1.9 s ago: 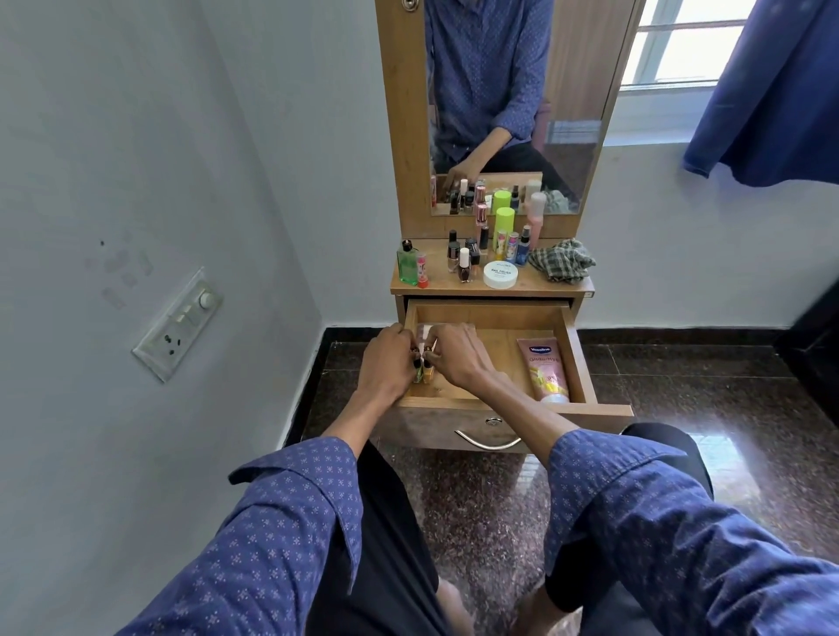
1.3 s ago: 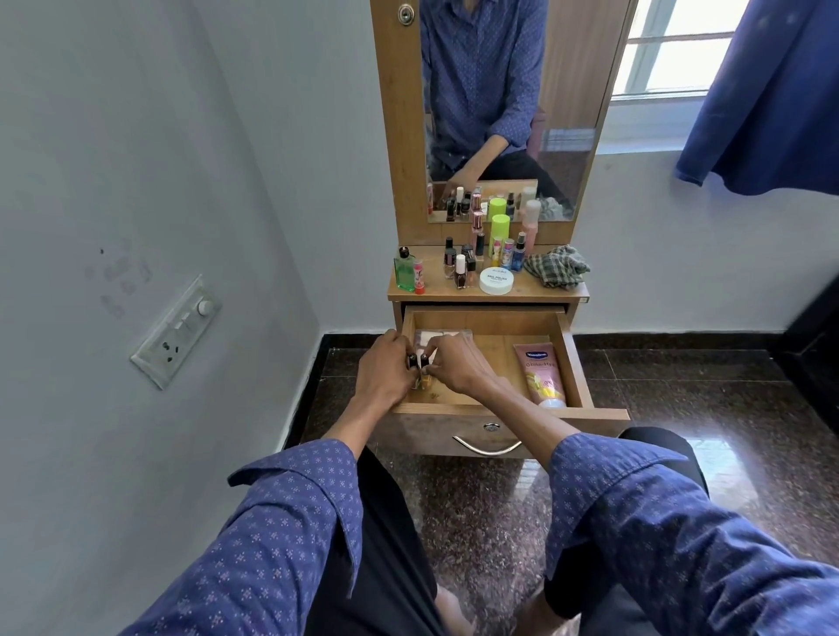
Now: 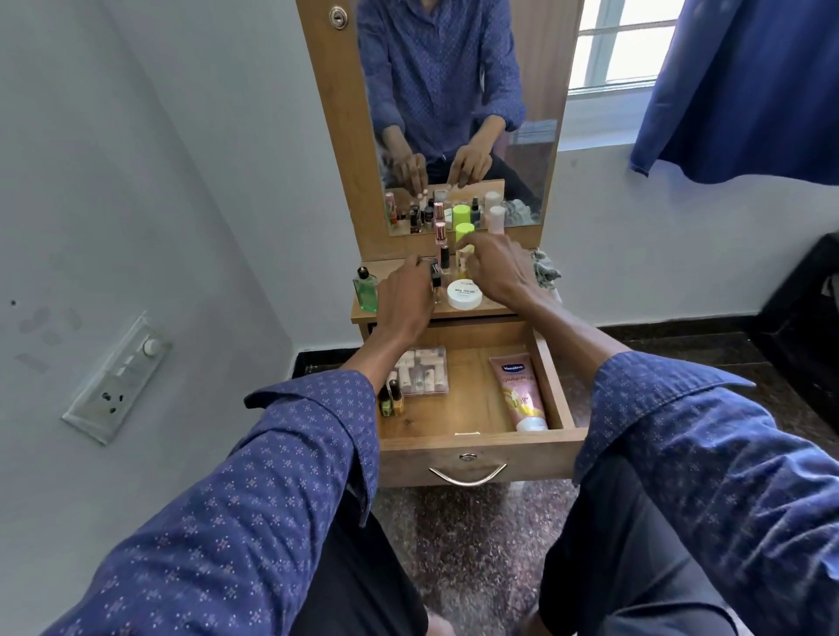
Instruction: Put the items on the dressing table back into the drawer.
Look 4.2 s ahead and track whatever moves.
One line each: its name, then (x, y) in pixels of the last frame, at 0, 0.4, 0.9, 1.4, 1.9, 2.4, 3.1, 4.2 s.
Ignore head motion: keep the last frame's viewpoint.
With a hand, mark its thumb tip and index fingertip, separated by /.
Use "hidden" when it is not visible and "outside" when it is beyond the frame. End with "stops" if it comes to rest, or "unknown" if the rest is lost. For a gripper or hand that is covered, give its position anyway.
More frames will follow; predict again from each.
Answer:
dark red nail polish with white cap: hidden (423, 284) (419, 297) (417, 344) (399, 400) (380, 413) hidden (382, 415)
pale gold nail polish with black cap: (444, 261) (444, 261) (443, 264) (459, 266) (424, 378) (408, 402) stops
left hand: (416, 288)/(424, 283) (406, 290)/(418, 284) (413, 293)/(423, 281) (407, 338)/(419, 328) (398, 394)/(404, 384) (373, 410)/(385, 401) (374, 409)/(377, 405) (411, 287)/(408, 289)
right hand: (479, 255)/(460, 246) (469, 247)/(469, 241) (447, 255)/(449, 252) (460, 250)/(469, 248) (426, 361)/(428, 359) (412, 382)/(411, 379) (406, 391)/(403, 377) (465, 274)/(465, 273)

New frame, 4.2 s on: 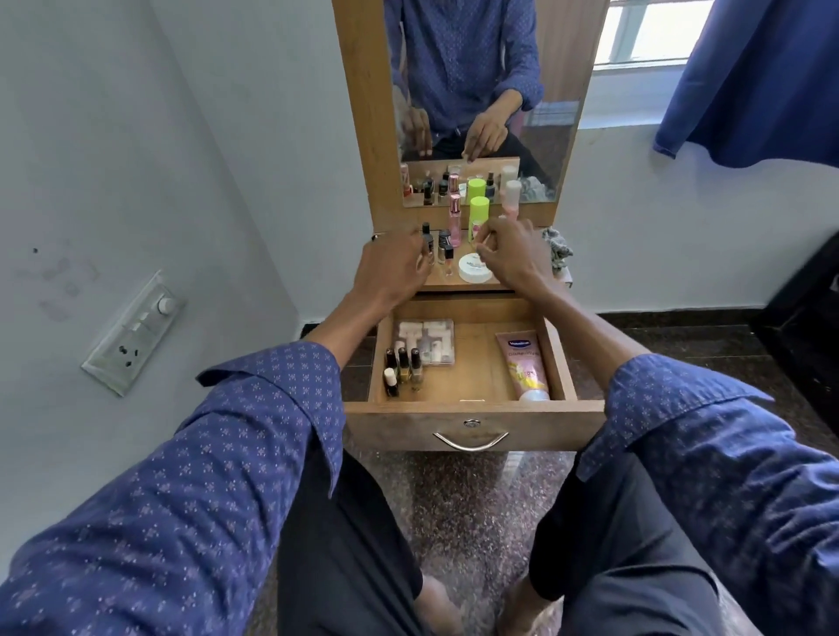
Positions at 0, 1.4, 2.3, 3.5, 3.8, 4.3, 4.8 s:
clear nail polish with black cap: (426, 240) (411, 235) (416, 322) hidden hidden hidden hidden
dark brown nail polish: (444, 244) (424, 241) (435, 327) (403, 381) stops
left hand: (425, 256)/(422, 257) (412, 231)/(414, 217) (420, 316)/(416, 299) (385, 386)/(386, 381) (385, 383)/(387, 374) (391, 387)/(390, 377) (411, 291)/(418, 281)
right hand: (479, 246)/(479, 245) (434, 230)/(427, 232) (436, 313)/(437, 310) (413, 373)/(410, 372) (410, 373)/(405, 369) (405, 374)/(405, 373) (460, 277)/(456, 276)

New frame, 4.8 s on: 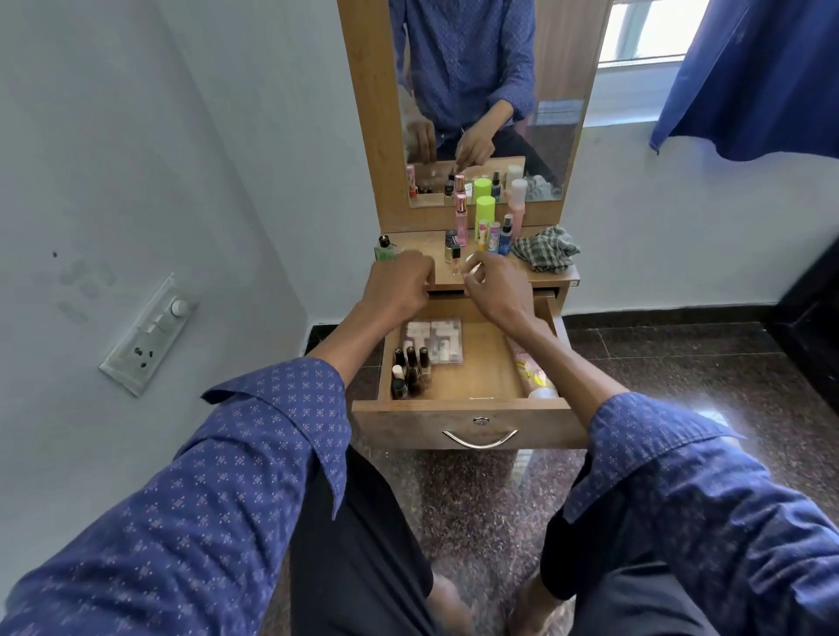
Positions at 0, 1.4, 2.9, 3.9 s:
small pink-capped lip balm: (450, 243) hidden (402, 383) hidden
yellow lip balm tube: (482, 235) (476, 233) (419, 380) (415, 387)
left hand: (419, 291)/(426, 280) (416, 237)/(434, 239) (411, 384)/(418, 372) (408, 399)/(410, 388)
right hand: (467, 276)/(463, 275) (482, 226)/(473, 216) (420, 391)/(421, 381) (408, 388)/(429, 375)

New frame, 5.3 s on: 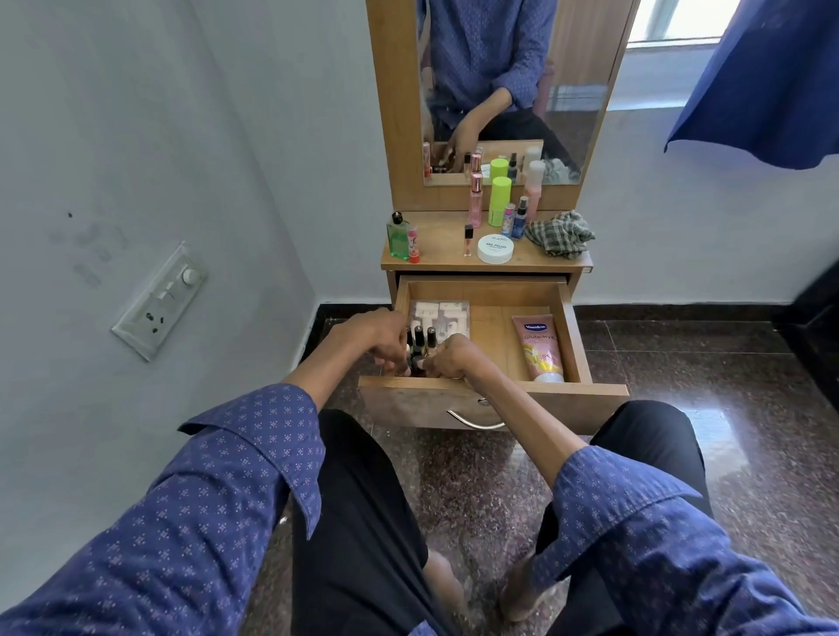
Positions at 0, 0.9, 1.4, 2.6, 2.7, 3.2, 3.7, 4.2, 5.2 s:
red and pink lip balm tube: (413, 245) (413, 245) (413, 245) (414, 242) (413, 241) (432, 278) (450, 317) (420, 362) (421, 368)
blue and pink lip balm tube: (507, 220) (507, 220) (507, 220) (510, 219) (511, 219) (495, 234) (467, 320) (445, 365) hidden
left hand: (405, 375)/(398, 364) (416, 327)/(406, 333) (433, 277)/(434, 284) (412, 242)/(407, 224) (413, 242)/(410, 226) (417, 246)/(416, 246) (448, 298)/(450, 288) (421, 364)/(426, 357) (410, 377)/(416, 365)
right hand: (419, 366)/(434, 366) (433, 340)/(439, 360) (515, 230)/(514, 230) (515, 212)/(509, 205) (519, 213)/(513, 209) (497, 218)/(506, 212) (466, 301)/(477, 298) (443, 355)/(454, 351) (443, 370)/(441, 366)

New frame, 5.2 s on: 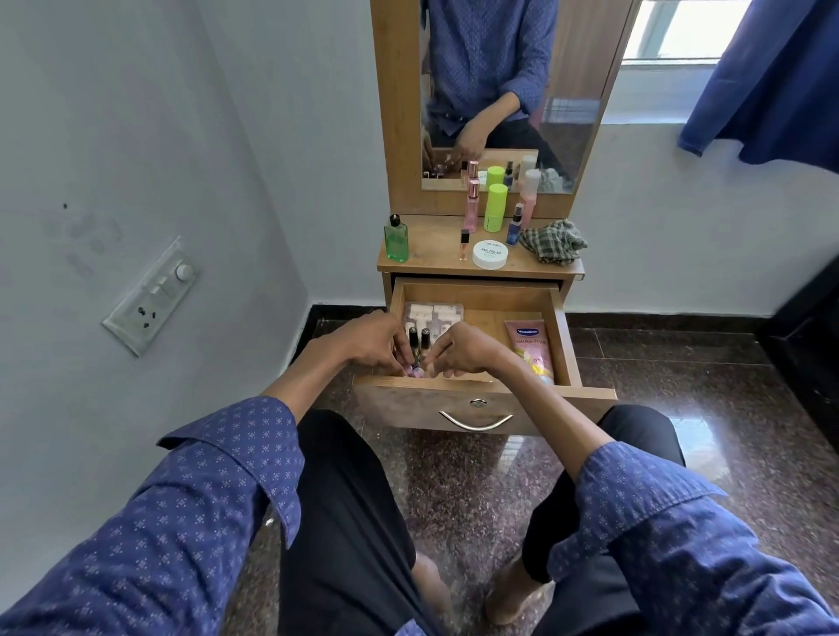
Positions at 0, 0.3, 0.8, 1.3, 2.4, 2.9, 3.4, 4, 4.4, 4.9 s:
slim peach vial with black cap: (464, 244) (464, 244) (464, 244) (466, 241) (435, 323) (425, 350) hidden hidden hidden hidden
small blue spray bottle: (514, 226) (514, 226) (514, 226) (520, 221) (501, 254) (442, 355) (434, 365) (427, 364) stops
left hand: (405, 378)/(411, 366) (413, 365)/(414, 350) (447, 276)/(447, 260) (468, 233)/(465, 220) (436, 312)/(438, 307) (428, 343)/(429, 340) (427, 352)/(430, 346) (422, 345)/(431, 346) (417, 335)/(423, 333) (416, 338)/(421, 337)
right hand: (437, 372)/(435, 368) (464, 329)/(453, 334) (494, 266)/(488, 264) (528, 241)/(519, 238) (511, 237)/(512, 235) (446, 345)/(447, 340) (436, 354)/(443, 350) (417, 361)/(434, 365) (443, 352)/(441, 364) (436, 369)/(435, 373)

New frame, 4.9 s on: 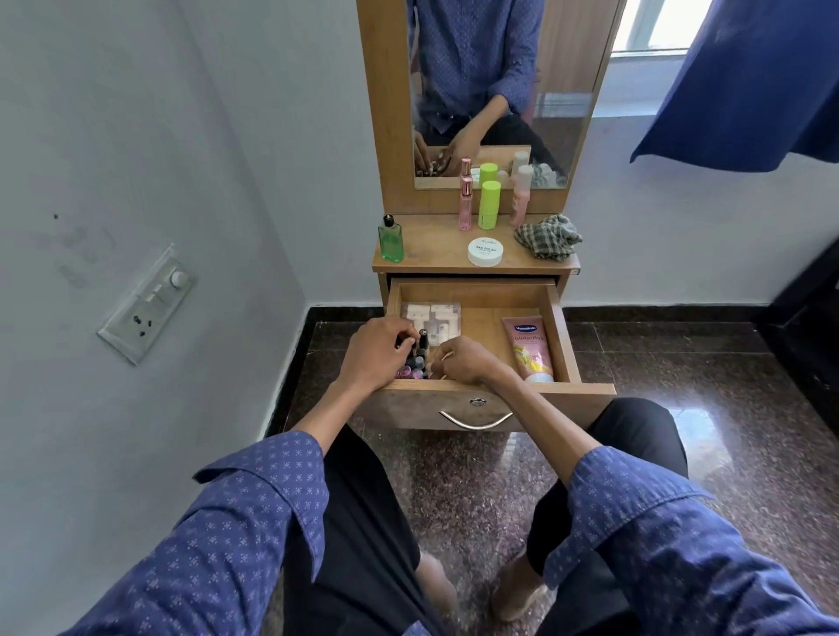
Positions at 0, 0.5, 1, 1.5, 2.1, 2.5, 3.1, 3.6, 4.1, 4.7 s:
small blue spray bottle: (419, 365) (419, 365) (423, 366) (424, 362) (423, 364) (424, 363) (449, 352) (443, 361) (444, 364) (435, 359)
left hand: (412, 337)/(418, 336) (412, 340)/(418, 339) (412, 340)/(417, 341) (415, 348)/(421, 345) (417, 352)/(422, 347) (419, 351)/(424, 346) (432, 360)/(436, 353) (419, 369)/(431, 369) (417, 369)/(425, 376) (424, 359)/(433, 358)
right hand: (434, 368)/(433, 372) (440, 373)/(430, 375) (429, 375)/(429, 364) (429, 363)/(429, 357) (424, 362)/(429, 355) (424, 360)/(434, 354) (459, 334)/(467, 338) (446, 348)/(455, 350) (451, 353)/(456, 360) (440, 330)/(455, 340)

